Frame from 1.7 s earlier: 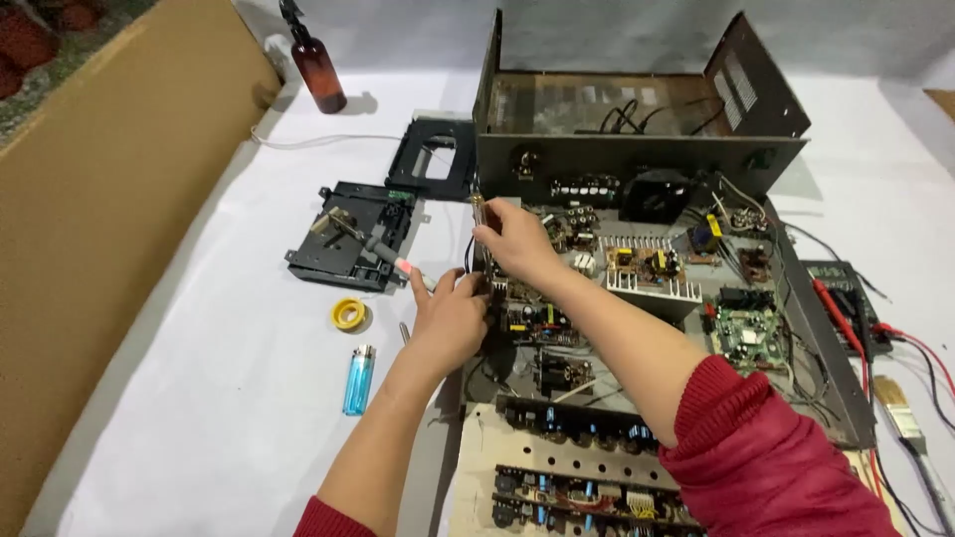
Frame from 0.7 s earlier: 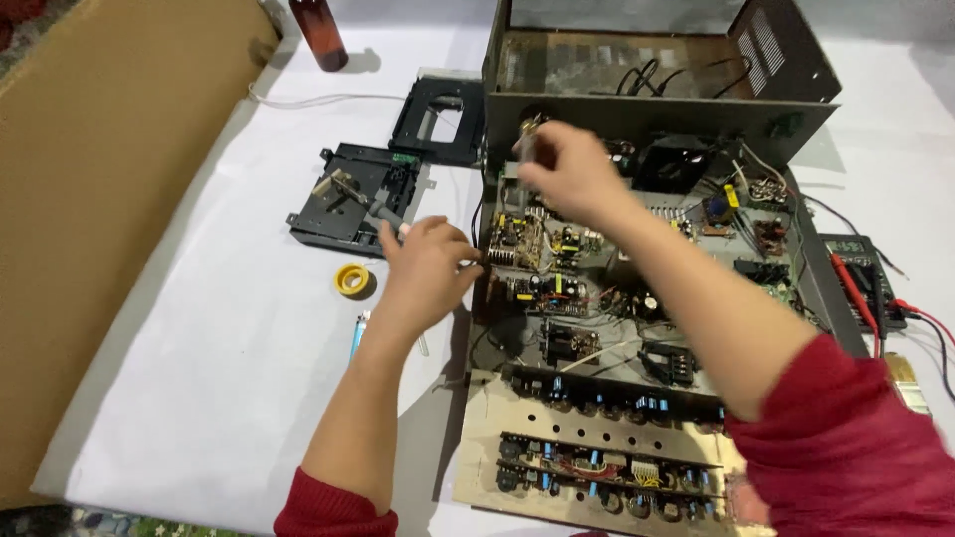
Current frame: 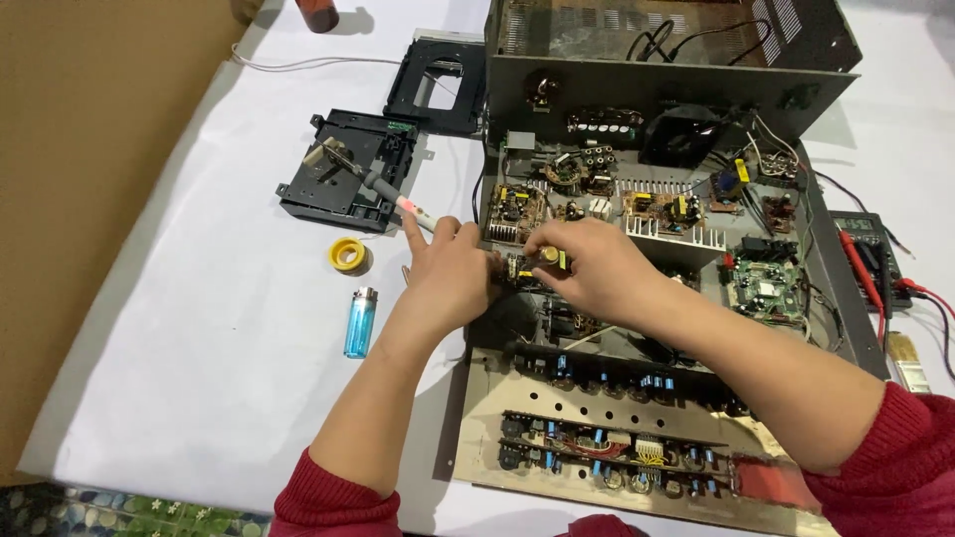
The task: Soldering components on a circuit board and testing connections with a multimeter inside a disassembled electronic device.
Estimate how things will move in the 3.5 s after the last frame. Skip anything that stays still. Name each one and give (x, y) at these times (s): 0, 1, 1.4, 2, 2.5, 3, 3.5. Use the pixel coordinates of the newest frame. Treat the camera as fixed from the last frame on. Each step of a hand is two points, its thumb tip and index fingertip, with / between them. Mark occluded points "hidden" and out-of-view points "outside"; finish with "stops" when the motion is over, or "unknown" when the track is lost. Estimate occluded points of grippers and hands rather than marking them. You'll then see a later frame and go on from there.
clear tester screwdriver: (539, 258) (535, 265) (560, 258) (573, 278) (564, 277) (783, 252) hidden
left hand: (476, 280)/(481, 275) (490, 283)/(487, 281) (486, 291)/(482, 282) (502, 313)/(497, 294) (498, 315)/(492, 297) (514, 318)/(521, 288) (488, 271)/(494, 240)
right hand: (536, 269)/(526, 253) (530, 279)/(523, 266) (553, 269)/(544, 253) (562, 287)/(557, 271) (558, 291)/(552, 279) (729, 275)/(730, 255) outside

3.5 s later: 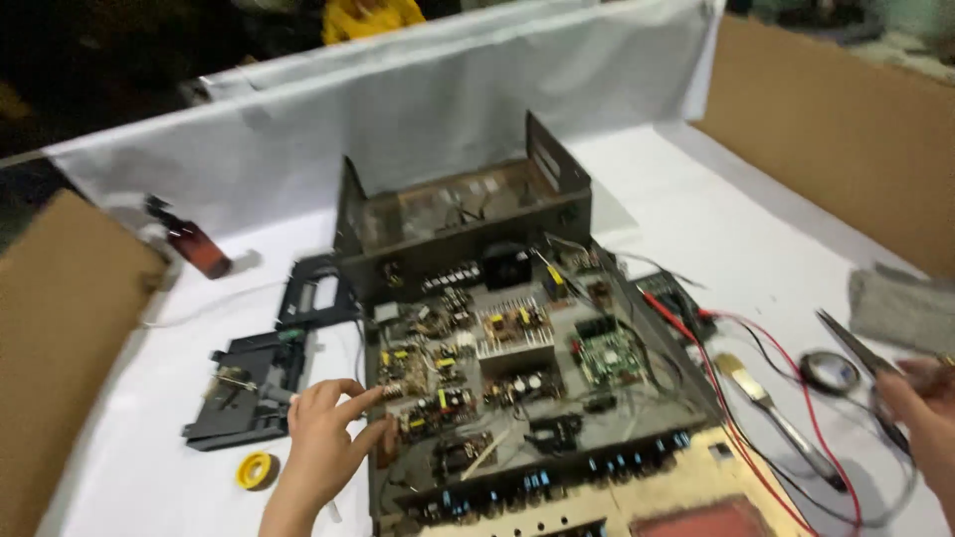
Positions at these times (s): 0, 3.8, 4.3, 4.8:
grey and white soldering iron with red light: (286, 398) (286, 398) (310, 383) (280, 260)
left hand: (383, 424)/(381, 394) (301, 442)/(292, 439) (319, 393)/(327, 393) (301, 263)/(293, 264)

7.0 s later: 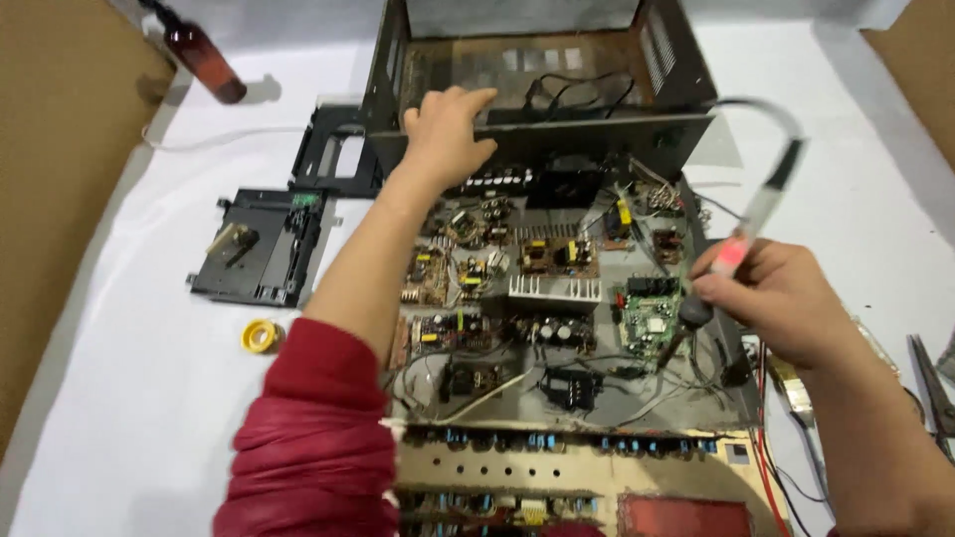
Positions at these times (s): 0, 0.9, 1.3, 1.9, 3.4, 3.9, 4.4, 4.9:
grey and white soldering iron with red light: (731, 255) (771, 337) (767, 340) (774, 345) (724, 296) (694, 219) (658, 244) (649, 249)
yellow solder spool: (260, 336) (260, 336) (256, 336) (270, 352) (443, 313) (521, 261) (487, 265) (483, 302)
left hand: (490, 143)/(493, 92) (317, 395)/(337, 373) (277, 351)/(285, 336) (272, 349)/(262, 344) (471, 300)/(444, 286) (540, 240)/(526, 225) (511, 252)/(502, 244) (501, 303)/(506, 308)
right hand: (700, 285)/(697, 277) (777, 338)/(766, 324) (769, 342)/(759, 326) (761, 349)/(750, 332) (673, 296)/(682, 290) (654, 232)/(648, 215) (619, 237)/(617, 243) (603, 253)/(594, 248)

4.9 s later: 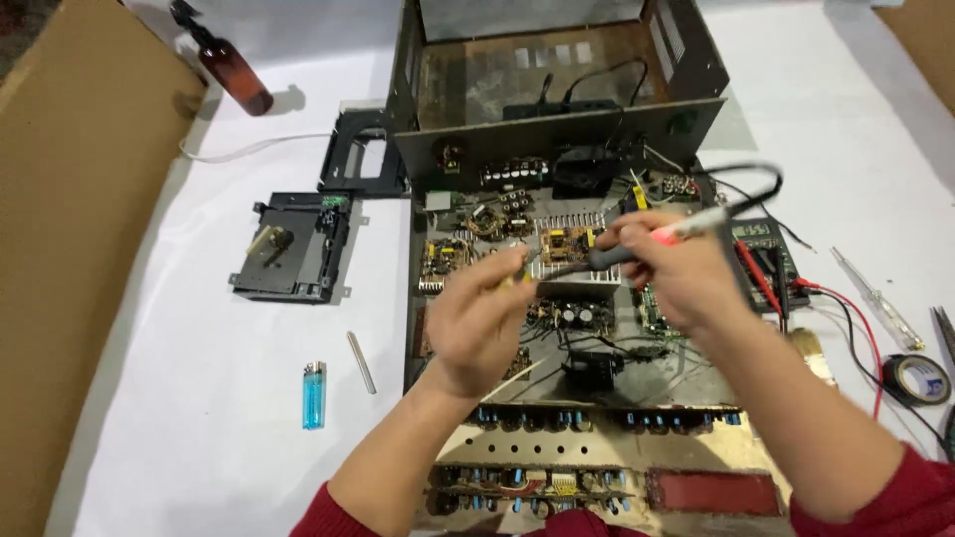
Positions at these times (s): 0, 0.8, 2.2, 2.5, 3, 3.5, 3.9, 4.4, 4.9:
grey and white soldering iron with red light: (667, 234) (539, 261) (567, 268) (569, 271) (573, 266) (578, 266) (577, 262) (569, 270) (563, 275)
yellow solder spool: (518, 277) (487, 283) (467, 289) (475, 291) (492, 278) (500, 275) (507, 271) (488, 282) (474, 294)
left hand: (529, 285)/(534, 289) (505, 284)/(490, 260) (479, 276)/(470, 265) (480, 281)/(468, 269) (491, 280)/(476, 275) (502, 279)/(492, 248) (508, 285)/(499, 263) (504, 285)/(491, 260) (473, 294)/(467, 258)
right hand: (622, 240)/(613, 236) (511, 243)/(507, 247) (533, 248)/(531, 247) (536, 253)/(536, 254) (542, 249)/(542, 254) (554, 246)/(552, 251) (552, 242)/(554, 245) (547, 251)/(545, 255) (537, 256)/(536, 261)

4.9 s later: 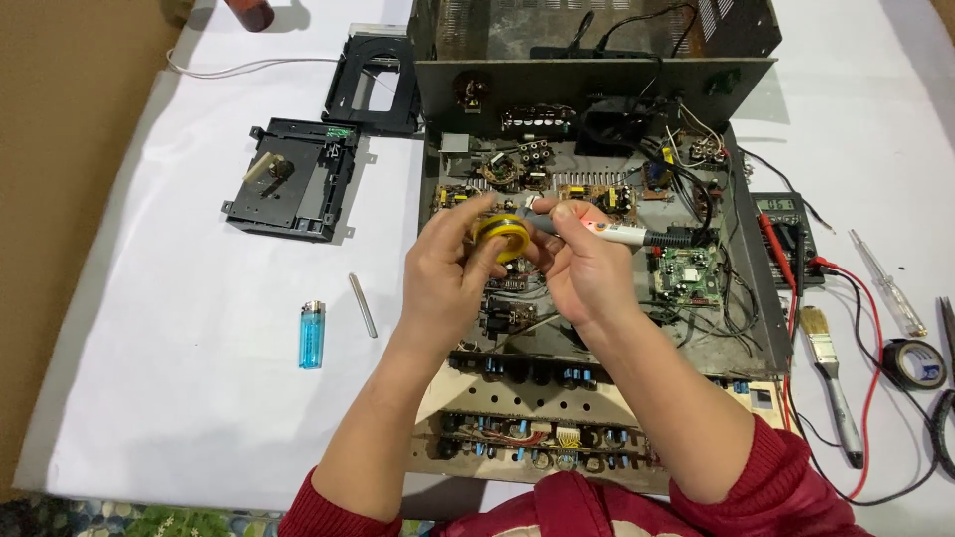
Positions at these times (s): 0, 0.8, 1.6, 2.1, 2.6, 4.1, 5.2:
grey and white soldering iron with red light: (585, 230) (625, 225) (696, 225) (701, 233) (612, 236) (586, 243) (667, 216)
yellow solder spool: (501, 237) (486, 247) (480, 261) (476, 267) (516, 261) hidden (527, 255)
left hand: (499, 238)/(495, 199) (487, 242)/(496, 225) (508, 270)/(521, 282) (475, 257)/(477, 264) (514, 257)/(509, 264) (513, 269)/(512, 273) (517, 262)/(511, 265)
right hand: (560, 208)/(558, 213) (599, 206)/(590, 210) (644, 248)/(653, 235) (647, 240)/(657, 238) (566, 239)/(579, 237) (554, 240)/(567, 239) (621, 220)/(627, 214)

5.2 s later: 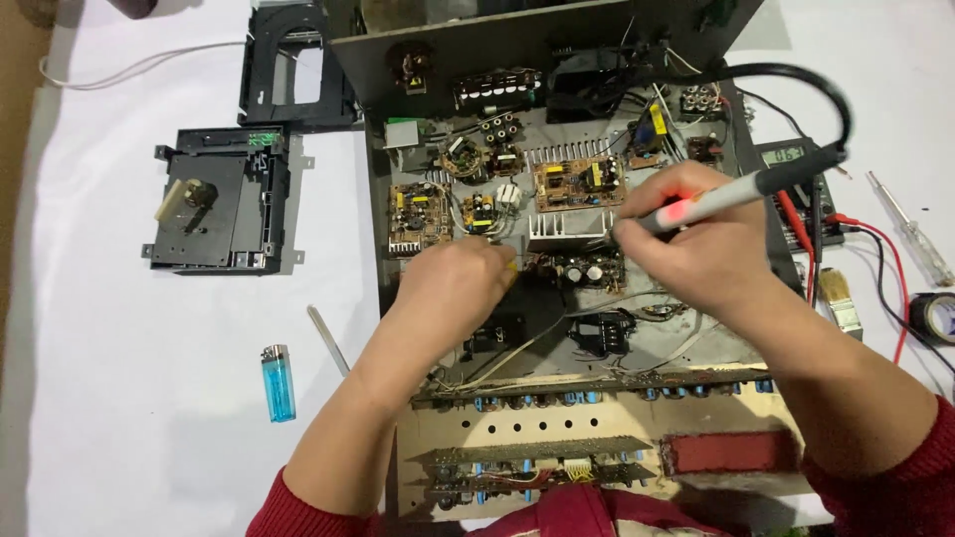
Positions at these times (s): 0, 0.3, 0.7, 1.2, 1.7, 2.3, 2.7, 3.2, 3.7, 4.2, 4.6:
grey and white soldering iron with red light: (676, 213) (693, 235) (654, 256) (649, 253) (665, 257) (660, 255) (665, 254) (670, 256) (661, 257) (649, 261) (649, 258)
yellow solder spool: (512, 265) hidden hidden hidden (550, 265) (555, 271) hidden hidden hidden hidden hidden
left hand: (501, 276)/(495, 279) (551, 280)/(549, 285) (551, 278)/(548, 290) (553, 278)/(550, 287) (544, 273)/(535, 265) (550, 268)/(548, 263) (561, 262)/(552, 270) (559, 264)/(548, 277) (561, 264)/(547, 280) (564, 265)/(556, 272) (567, 261)/(560, 272)
right hand: (619, 222)/(626, 215) (637, 240)/(655, 239) (617, 248)/(634, 255) (614, 246)/(630, 253) (622, 247)/(638, 255) (618, 246)/(634, 254) (622, 246)/(637, 253) (623, 246)/(642, 252) (618, 248)/(632, 252) (612, 250)/(626, 259) (610, 251)/(628, 258)

